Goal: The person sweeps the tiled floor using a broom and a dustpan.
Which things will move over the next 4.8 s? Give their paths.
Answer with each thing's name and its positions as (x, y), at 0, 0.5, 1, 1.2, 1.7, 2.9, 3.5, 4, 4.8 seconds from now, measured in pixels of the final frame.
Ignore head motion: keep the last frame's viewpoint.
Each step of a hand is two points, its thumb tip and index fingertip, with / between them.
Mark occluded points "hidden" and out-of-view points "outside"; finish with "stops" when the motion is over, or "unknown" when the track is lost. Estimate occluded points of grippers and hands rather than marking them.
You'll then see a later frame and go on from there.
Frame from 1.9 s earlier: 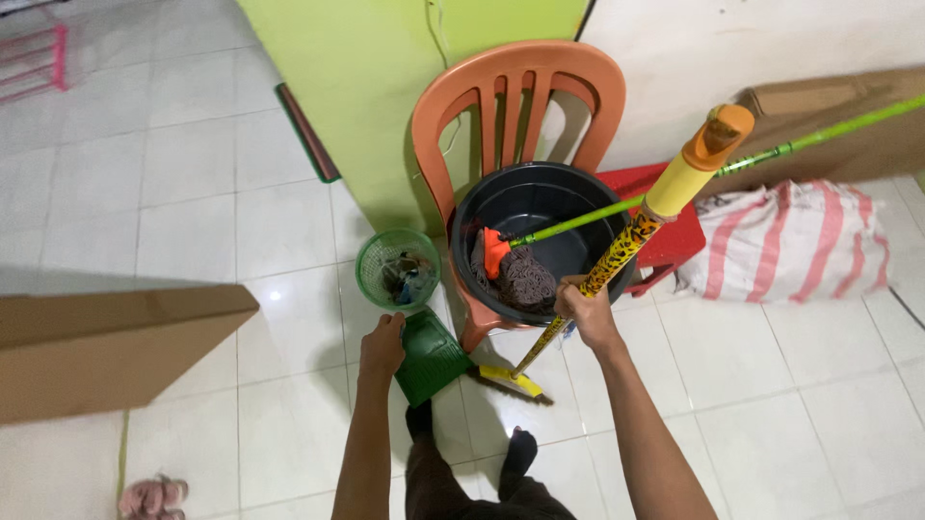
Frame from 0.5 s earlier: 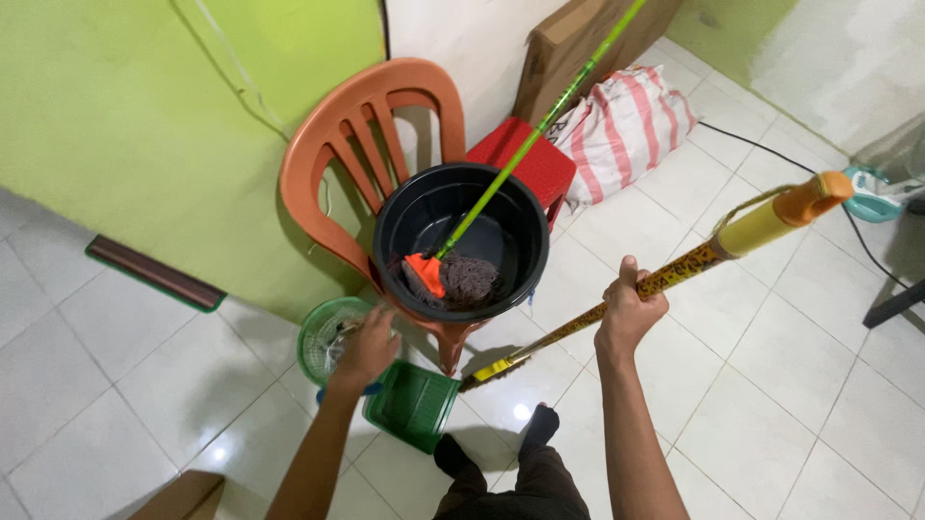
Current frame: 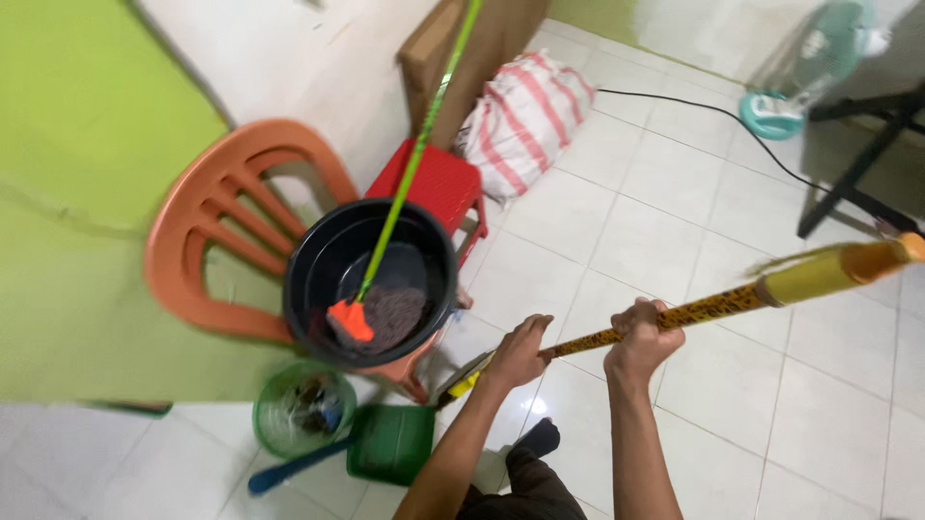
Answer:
yellow broom with leopard-print handle: (596, 339) (761, 342) (909, 390) outside outside outside outside outside outside
left hand: (546, 349)/(548, 314) (703, 354)/(704, 342) (825, 384)/(823, 376) (852, 393)/(856, 385) outside outside outside outside outside
right hand: (639, 301)/(645, 326) (861, 321)/(862, 347) outside outside outside outside outside outside outside

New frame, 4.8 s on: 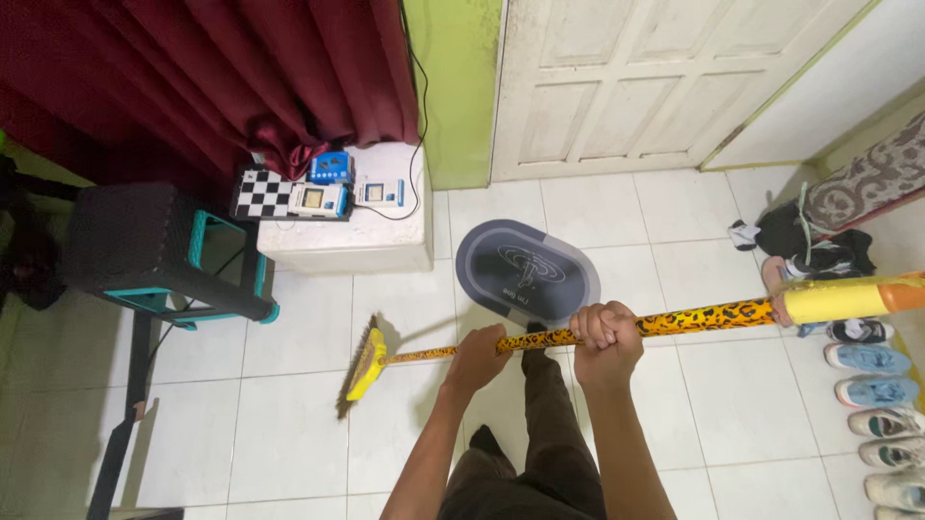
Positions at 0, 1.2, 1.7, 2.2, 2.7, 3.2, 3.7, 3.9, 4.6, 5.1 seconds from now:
yellow broom with leopard-print handle: (542, 339) (483, 183) (471, 178) (461, 224) (443, 286) (386, 330) (335, 337) (330, 336) (299, 360) (315, 344)
left hand: (510, 347)/(500, 342) (464, 207)/(457, 206) (459, 205)/(452, 203) (450, 245)/(453, 238) (444, 288)/(447, 282) (393, 309)/(405, 303) (358, 310)/(367, 307) (350, 311)/(363, 311) (328, 339)/(338, 341) (345, 323)/(351, 326)
right hand: (609, 313)/(617, 340) (524, 138)/(534, 160) (505, 132)/(512, 158) (487, 194)/(486, 217) (457, 264)/(448, 283) (393, 358)/(362, 378) (310, 375)/(285, 383) (306, 379)/(280, 386) (256, 405)/(226, 403) (289, 372)/(261, 372)

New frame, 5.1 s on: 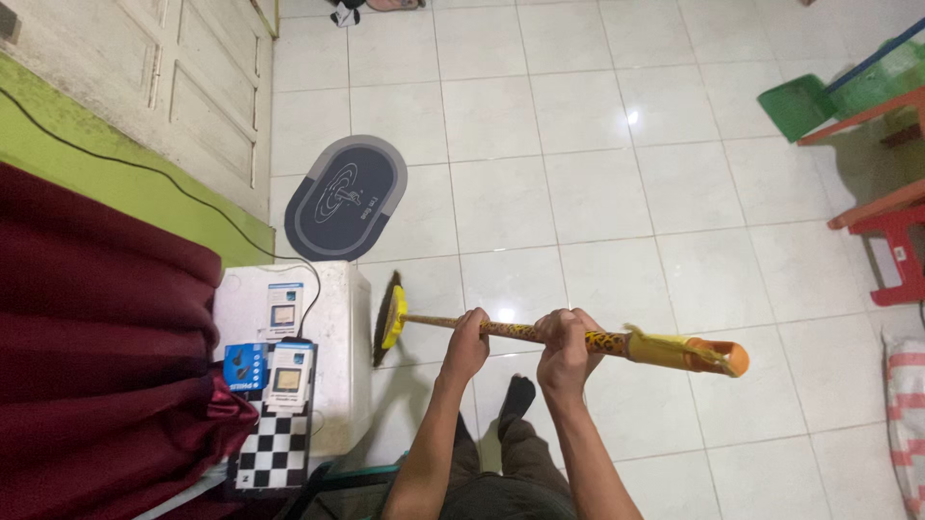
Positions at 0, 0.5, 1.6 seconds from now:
yellow broom with leopard-print handle: (517, 332) (565, 314) (522, 317)
left hand: (483, 331)/(488, 322) (518, 323)/(522, 314) (478, 329)/(483, 318)
right hand: (565, 317)/(564, 343) (639, 291)/(638, 314) (577, 290)/(583, 317)

